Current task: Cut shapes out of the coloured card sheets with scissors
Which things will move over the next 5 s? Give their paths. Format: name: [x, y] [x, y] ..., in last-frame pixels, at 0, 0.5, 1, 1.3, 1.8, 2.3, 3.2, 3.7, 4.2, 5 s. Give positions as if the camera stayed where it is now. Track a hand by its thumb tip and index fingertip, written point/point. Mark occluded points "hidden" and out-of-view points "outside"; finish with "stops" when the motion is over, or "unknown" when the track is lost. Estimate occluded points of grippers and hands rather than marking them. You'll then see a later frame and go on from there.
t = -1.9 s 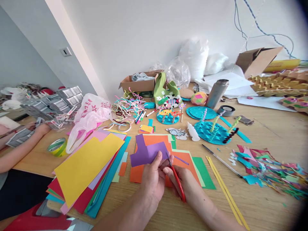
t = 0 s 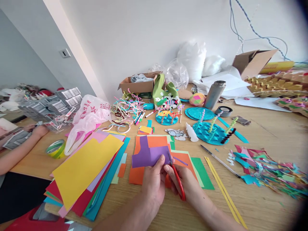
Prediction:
left hand: [164, 154]/[168, 156] [165, 154]/[168, 157] [166, 155]/[169, 158] [167, 155]/[169, 164] [168, 156]/[168, 164] [170, 157]/[167, 167] [170, 158]/[168, 167] [161, 152]/[160, 152] [159, 150]/[164, 153] [161, 151]/[164, 152]

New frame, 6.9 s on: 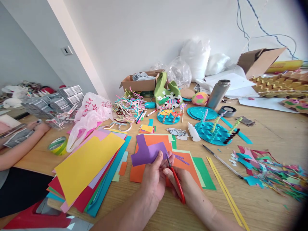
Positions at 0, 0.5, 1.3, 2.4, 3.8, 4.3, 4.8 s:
left hand: [162, 150]/[165, 152] [164, 151]/[167, 153] [167, 152]/[168, 153] [164, 151]/[169, 157] [167, 154]/[168, 167] [165, 153]/[167, 166] [165, 153]/[169, 164]
right hand: [160, 166]/[165, 181] [160, 166]/[166, 179] [161, 165]/[167, 178] [162, 163]/[169, 180] [164, 163]/[170, 181] stops

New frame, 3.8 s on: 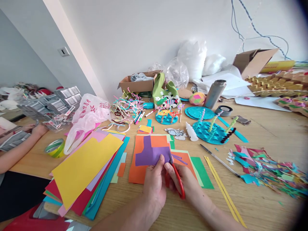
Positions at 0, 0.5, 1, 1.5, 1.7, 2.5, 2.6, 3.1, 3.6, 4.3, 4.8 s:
purple card sheet: [151, 155] [151, 155] [151, 155] [151, 155] [152, 155] [153, 156] [153, 156] [153, 156] [150, 154] [140, 148] [144, 147]
red-handled scissors: [177, 175] [176, 174] [176, 175] [177, 174] [177, 174] [178, 173] [178, 173] [178, 172] [180, 173] [199, 164] [194, 169]
left hand: [165, 154]/[167, 167] [163, 154]/[166, 166] [163, 154]/[167, 164] [164, 154]/[168, 169] [166, 155]/[169, 166] [168, 157]/[170, 164] [168, 157]/[169, 163] [169, 156]/[169, 167] [163, 154]/[165, 157] [151, 147]/[153, 147] [156, 147]/[157, 149]
right hand: [162, 163]/[168, 181] [163, 163]/[169, 182] [162, 162]/[169, 181] [163, 161]/[170, 181] [163, 161]/[169, 179] [164, 160]/[170, 179] [164, 160]/[170, 178] [165, 160]/[170, 178] [167, 158]/[172, 179] [191, 143]/[191, 170] [186, 150]/[179, 176]

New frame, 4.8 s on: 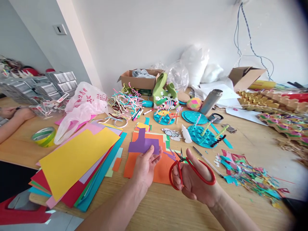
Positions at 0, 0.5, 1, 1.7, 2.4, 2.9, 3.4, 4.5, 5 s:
red-handled scissors: [189, 168] [199, 173] [180, 169] [177, 168] [182, 168] [192, 166] [195, 170] [172, 154] [198, 161]
thin purple card strip: [168, 152] [168, 152] [168, 152] [168, 152] [168, 152] [168, 152] [168, 152] [171, 151] [180, 153]
left hand: [155, 146]/[156, 148] [154, 146]/[156, 147] [157, 148]/[156, 147] [158, 149]/[158, 148] stops
right hand: [183, 151]/[175, 173] [183, 166]/[186, 175] [181, 167]/[173, 162] [180, 165]/[177, 163] [184, 165]/[183, 164] [196, 161]/[192, 159] [193, 166]/[194, 165] [175, 152]/[172, 150] [199, 157]/[195, 158]

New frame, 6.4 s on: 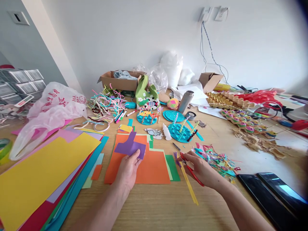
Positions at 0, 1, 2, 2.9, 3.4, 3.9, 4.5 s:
purple card sheet: [130, 147] [132, 146] [140, 150] [146, 152] [92, 147] [27, 180] [31, 189]
red-handled scissors: [190, 169] [200, 169] [164, 166] [172, 161] [181, 157] [191, 152] [200, 151]
left hand: [141, 150]/[140, 152] [143, 150]/[143, 149] [144, 150]/[144, 145] [146, 152]/[145, 155] [93, 149]/[91, 153] [29, 186]/[31, 175] [115, 186]/[118, 179]
right hand: [184, 165]/[178, 162] [187, 158]/[185, 156] [150, 159]/[156, 162] [161, 154]/[163, 153] unknown

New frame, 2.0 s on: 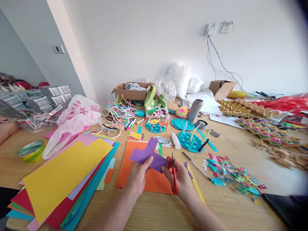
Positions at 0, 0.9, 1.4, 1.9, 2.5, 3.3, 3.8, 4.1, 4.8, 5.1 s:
purple card sheet: [149, 156] [156, 158] [108, 150] [55, 176] [59, 184] stops
red-handled scissors: [173, 173] [182, 170] [191, 166] [201, 161] [211, 160] [200, 161] [182, 168] [182, 167] [186, 175] [206, 188]
orange card sheet: [145, 170] [145, 170] [145, 170] [145, 170] [145, 170] [145, 170] [144, 166] [144, 166] [151, 171] [151, 209]
left hand: [154, 156]/[154, 151] [156, 158]/[154, 161] [108, 152]/[107, 155] [56, 181]/[57, 173] [126, 188]/[128, 183] [163, 192]/[162, 180] [156, 180]/[160, 183] [158, 182]/[161, 184] [166, 213]/[170, 214] outside/[176, 217]
right hand: [159, 166]/[165, 169] [170, 161]/[172, 161] unknown

